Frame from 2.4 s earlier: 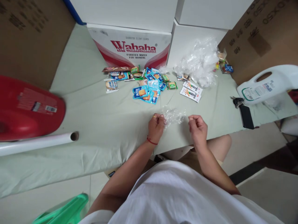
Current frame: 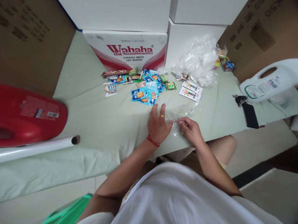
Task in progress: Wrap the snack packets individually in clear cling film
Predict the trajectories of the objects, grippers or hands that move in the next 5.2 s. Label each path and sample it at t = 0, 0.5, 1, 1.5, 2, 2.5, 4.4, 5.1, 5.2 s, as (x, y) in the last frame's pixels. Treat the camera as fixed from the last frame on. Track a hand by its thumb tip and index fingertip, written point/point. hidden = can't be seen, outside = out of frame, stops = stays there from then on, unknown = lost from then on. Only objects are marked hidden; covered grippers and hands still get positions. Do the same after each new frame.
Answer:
clear cling film sheet: (178, 119) (169, 120) (166, 120) (170, 126) (166, 125) (171, 121) (163, 125) stops
green cracker packet: (170, 86) (170, 86) (170, 86) (170, 86) (170, 86) (170, 86) (172, 74) (167, 93) (163, 107)
left hand: (174, 119)/(166, 108) (151, 107)/(146, 118) (151, 117)/(151, 126) (168, 120)/(157, 105) (143, 108)/(141, 103) (162, 115)/(163, 107) (160, 116)/(162, 108) (159, 114)/(161, 106) (158, 113)/(160, 105)
right hand: (179, 122)/(178, 123) (185, 117)/(185, 118) (178, 110)/(177, 110) (179, 109)/(179, 113) (186, 108)/(185, 111) (187, 128)/(185, 119) (169, 74)/(176, 79) (170, 101)/(168, 93) (170, 114)/(164, 106)

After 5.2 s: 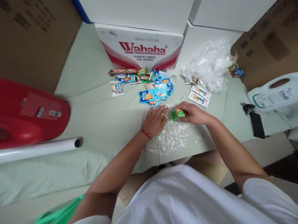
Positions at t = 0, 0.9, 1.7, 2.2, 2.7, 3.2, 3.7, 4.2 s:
clear cling film sheet: (173, 134) (173, 134) (173, 134) (173, 134) (173, 134) (173, 134) (173, 134) (173, 122)
green cracker packet: (178, 114) (171, 119) (171, 119) (171, 119) hidden hidden hidden hidden
white and blue biscuit packet: (190, 80) (190, 80) (185, 88) (176, 119) (173, 122) stops
left hand: (167, 117)/(168, 109) (162, 115)/(167, 108) (159, 116)/(166, 110) (160, 116)/(167, 111) (157, 114)/(161, 110) (156, 159)/(159, 152) (157, 161)/(157, 149) (146, 130)/(145, 133)
right hand: (180, 120)/(174, 111) (181, 104)/(180, 101) (186, 92)/(187, 87) (179, 123)/(171, 116) (197, 136)/(192, 135) (200, 141)/(195, 142) (202, 140)/(200, 141) (200, 123)/(199, 125)

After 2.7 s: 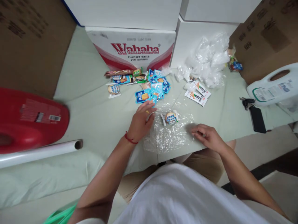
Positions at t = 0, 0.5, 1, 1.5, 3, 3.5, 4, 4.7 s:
clear cling film sheet: (169, 131) (169, 131) (170, 133) (168, 121) (168, 117) (162, 120) (164, 123) (160, 127)
white and blue biscuit packet: (170, 118) (170, 118) (170, 118) (170, 118) (172, 121) (171, 123) (166, 123) (166, 123)
left hand: (153, 114)/(158, 110) (154, 159)/(157, 152) (155, 160)/(155, 149) (142, 131)/(143, 133) (171, 127)/(175, 119) (170, 127)/(174, 120) (157, 125)/(160, 122) (134, 137)/(132, 141)
right hand: (194, 134)/(189, 133) (198, 139)/(193, 140) (199, 138)/(197, 139) (196, 121)/(196, 123) (166, 106)/(166, 99) (171, 117)/(172, 118) (175, 127)/(166, 124) (177, 128)/(166, 125)

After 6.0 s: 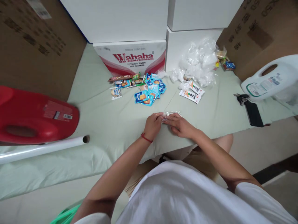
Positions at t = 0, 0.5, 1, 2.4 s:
clear cling film sheet: (168, 117) (168, 117) (168, 116) (159, 119)
white and blue biscuit packet: (165, 118) (165, 117) (164, 116) (159, 119)
left hand: (161, 117)/(166, 115) (164, 117)/(158, 105) (166, 118)/(160, 116) (160, 111)/(155, 115)
right hand: (172, 128)/(161, 124) (172, 117)/(171, 111) (175, 112)/(180, 113) (160, 125)/(157, 114)

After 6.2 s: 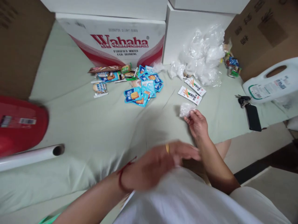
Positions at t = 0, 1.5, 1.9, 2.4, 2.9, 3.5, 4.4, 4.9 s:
clear cling film sheet: (187, 110) (169, 125) (170, 125) (170, 125) (170, 121) (162, 117) (165, 122) (158, 120)
left hand: (171, 155)/(175, 157) (166, 126)/(163, 127) (168, 128)/(164, 130) (152, 113)/(151, 115) (170, 128)/(170, 124) (163, 122)/(161, 121) (158, 113)/(157, 119) (149, 111)/(153, 119)
right hand: (190, 111)/(191, 112) (174, 128)/(177, 128) (173, 123)/(174, 123) (181, 120)/(185, 123) (173, 115)/(178, 116) (165, 121)/(167, 121) (175, 121)/(177, 122) (160, 123)/(164, 124)

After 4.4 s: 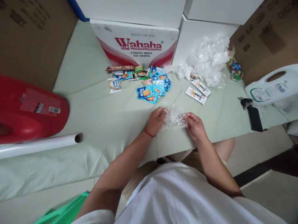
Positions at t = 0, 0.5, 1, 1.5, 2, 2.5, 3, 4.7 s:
clear cling film sheet: (175, 118) (169, 115) (181, 114) (178, 116) (167, 117) (172, 106) (175, 110) (183, 129)
left hand: (169, 109)/(167, 114) (162, 106)/(164, 114) (157, 101)/(159, 111) (157, 102)/(163, 112) (169, 113)/(166, 114) (164, 115)/(165, 112) (159, 114)/(163, 112) (169, 110)/(166, 98)
right hand: (184, 117)/(185, 118) (171, 118)/(173, 119) (205, 119)/(206, 121) (205, 115)/(204, 112) (167, 107)/(166, 102) (174, 104)/(171, 109) (183, 120)/(185, 122) (183, 105)/(185, 106)

